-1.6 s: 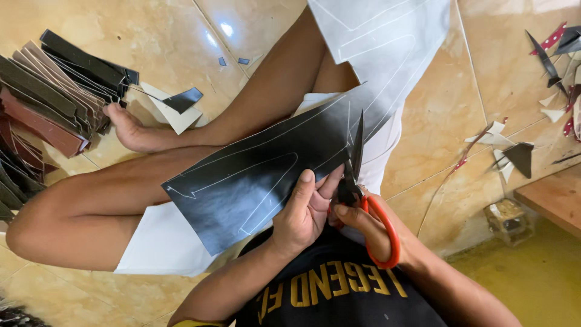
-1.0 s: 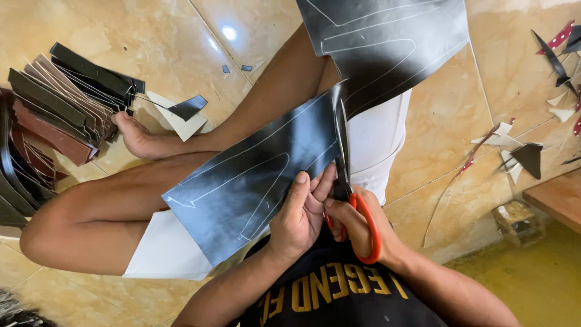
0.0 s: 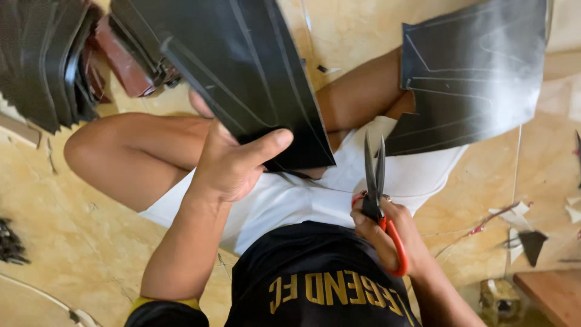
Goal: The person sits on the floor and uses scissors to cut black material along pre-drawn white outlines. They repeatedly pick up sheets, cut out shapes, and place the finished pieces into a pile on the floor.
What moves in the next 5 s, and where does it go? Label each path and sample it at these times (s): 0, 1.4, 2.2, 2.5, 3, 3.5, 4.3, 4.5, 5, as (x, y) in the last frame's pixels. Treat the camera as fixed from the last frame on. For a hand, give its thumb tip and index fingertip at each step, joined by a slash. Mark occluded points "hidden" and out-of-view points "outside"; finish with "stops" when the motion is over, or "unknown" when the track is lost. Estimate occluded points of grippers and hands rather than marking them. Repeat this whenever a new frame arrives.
orange-handled scissors: (377, 204) (366, 181) (360, 179) (368, 178) (370, 156) (405, 132) (333, 155) (331, 147) (336, 161)
black leather piece with white outline: (241, 77) (263, 78) (263, 105) (272, 117) (289, 149) (275, 208) (224, 51) (243, 47) (278, 32)
left hand: (286, 138)/(284, 104) (305, 164)/(307, 137) (290, 156)/(289, 149) (295, 164)/(297, 152) (294, 167)/(299, 144) (247, 207)/(280, 166) (278, 117)/(251, 83) (272, 107)/(247, 74) (277, 126)/(262, 58)
right hand: (358, 215)/(355, 212) (333, 189)/(336, 177) (317, 188)/(318, 146) (329, 177)/(340, 167) (335, 169)/(341, 160) (358, 158)/(351, 161) (308, 166)/(315, 154) (305, 157)/(316, 163) (310, 177)/(314, 165)

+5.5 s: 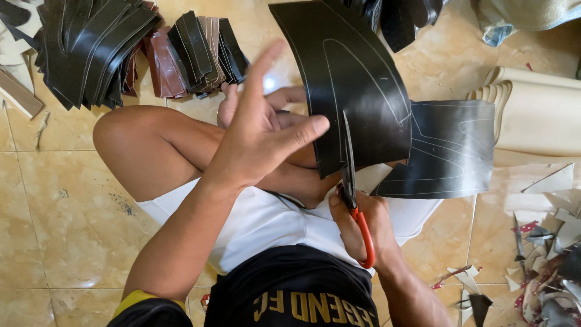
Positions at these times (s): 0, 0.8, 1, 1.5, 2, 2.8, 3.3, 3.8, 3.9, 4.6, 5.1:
orange-handled scissors: (351, 193) (342, 192) (353, 181) (354, 197) (342, 205) (352, 236) (364, 252) (352, 207) (352, 180) (345, 175) (364, 221)
black leather piece with white outline: (350, 91) (340, 90) (355, 96) (337, 130) (334, 162) (348, 180) (345, 172) (343, 176) (345, 182) (345, 214) (296, 216)
left hand: (320, 130)/(292, 49) (332, 133)/(332, 73) (342, 149)/(343, 90) (329, 131)/(274, 39) (294, 156)/(270, 102) (310, 209)/(336, 144) (323, 209)/(317, 142) (329, 178)/(317, 127) (332, 182)/(321, 131) (329, 187)/(329, 141) (293, 204)/(317, 184)
right hand: (332, 197)/(336, 211) (326, 201)/(327, 207) (329, 198)/(333, 184) (325, 203)/(327, 194) (346, 218)/(326, 205) (356, 264)/(336, 257) (335, 262)/(331, 261) (328, 216)/(324, 207) (329, 200)/(323, 193) (324, 205)/(319, 194) (351, 233)/(357, 228)

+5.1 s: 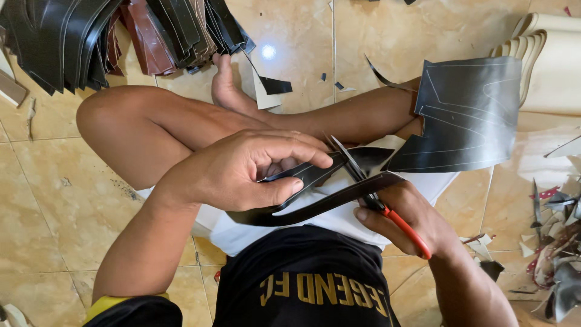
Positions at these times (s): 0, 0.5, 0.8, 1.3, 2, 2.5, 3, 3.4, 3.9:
orange-handled scissors: (374, 200) (378, 188) (396, 136) (357, 191) (354, 190) (366, 175) (355, 198) (369, 191) (372, 164)
black leather piece with white outline: (300, 200) (300, 43) (327, 128) (318, 61) (333, 64) (351, 65) (322, 90) (337, 111) (297, 83)
triangular black leather offcut: (368, 159) (288, 112) stops
left hand: (295, 187)/(322, 164) (272, 101)/(261, 81) (323, 161)/(316, 148) (337, 144)/(331, 90) (341, 137)/(334, 92) (358, 154)/(355, 112) (328, 127)/(320, 91) (350, 146)/(344, 115) (303, 101)/(296, 61)
right hand: (360, 213)/(366, 208) (361, 189)/(353, 203) (356, 143)/(349, 148) (337, 197)/(337, 190) (336, 189)/(342, 202) (345, 182)/(348, 184) (336, 206)/(339, 224) (339, 185)/(343, 183) (355, 176)/(349, 184)

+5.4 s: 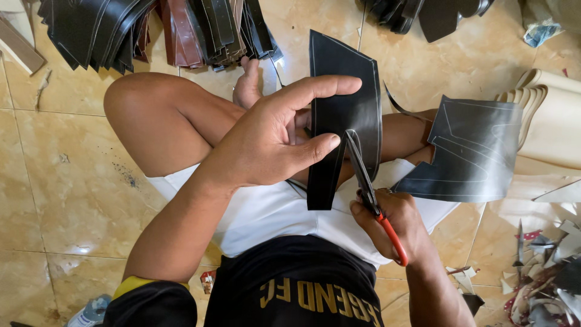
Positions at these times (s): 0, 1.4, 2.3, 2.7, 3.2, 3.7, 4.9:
orange-handled scissors: (370, 200) hidden outside (535, 288) (366, 286) (355, 293) (364, 265)
black leather sheet with white outlines: (468, 151) (468, 151) (478, 218) (405, 154) (405, 189) (397, 187) (403, 201)
left hand: (336, 142)/(353, 81) (344, 162)/(367, 158) (395, 210)/(414, 170) (395, 220)/(398, 198) (388, 244)/(393, 206) (383, 240)/(386, 203) (385, 228)/(389, 209)

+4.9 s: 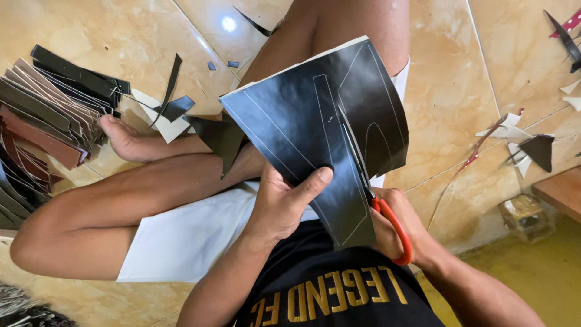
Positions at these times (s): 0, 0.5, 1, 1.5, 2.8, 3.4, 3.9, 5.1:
orange-handled scissors: (370, 193) (376, 177) (384, 190) (352, 186) (297, 188) (297, 177) (286, 181) (343, 212)
black leather sheet with white outlines: (322, 127) (326, 152) (276, 172) (199, 167) (146, 103) (122, 105) (173, 140) (218, 166)
narrow black leather piece: hidden (404, 117) (374, 111) stops
left hand: (324, 170)/(319, 144) (331, 179)/(328, 150) (278, 199)/(277, 160) (161, 199)/(187, 144) (161, 186)/(75, 113) (170, 190)/(77, 122) (178, 187)/(110, 142) (240, 231)/(183, 171)
right hand: (360, 218)/(359, 212) (369, 195)/(354, 184) (369, 207)/(364, 198) (332, 210)/(343, 224) (274, 200)/(297, 203) (281, 194)/(298, 197) (278, 205)/(286, 191) (328, 244)/(314, 235)

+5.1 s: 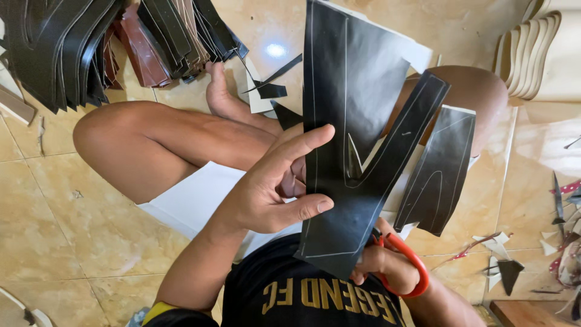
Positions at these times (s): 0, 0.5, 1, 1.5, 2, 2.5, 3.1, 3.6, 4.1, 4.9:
orange-handled scissors: (381, 238) (367, 207) (359, 182) (360, 169) (366, 199) (344, 189) (349, 195) (358, 187) (354, 205) (357, 202)
black leather sheet with white outlines: (354, 145) (347, 164) (345, 181) (358, 204) (277, 6) (281, 96) (284, 87) (290, 83) (293, 113) (312, 137)
left hand: (328, 206)/(329, 133) (329, 174)/(315, 111) (333, 169)/(321, 109) (339, 172)/(330, 113) (219, 78)/(209, 60) (313, 145)/(310, 109) (310, 139)/(310, 91) (329, 166)/(316, 93) (300, 137)/(282, 91) (321, 156)/(310, 113)
right hand: (356, 258)/(340, 247) (350, 223)/(342, 226) (345, 211)/(338, 210) (334, 193)/(333, 189) (350, 204)/(351, 223) (326, 200)/(329, 183) (330, 197)/(336, 210) (332, 193)/(344, 193) (343, 220)/(349, 229) (336, 207)/(342, 210)

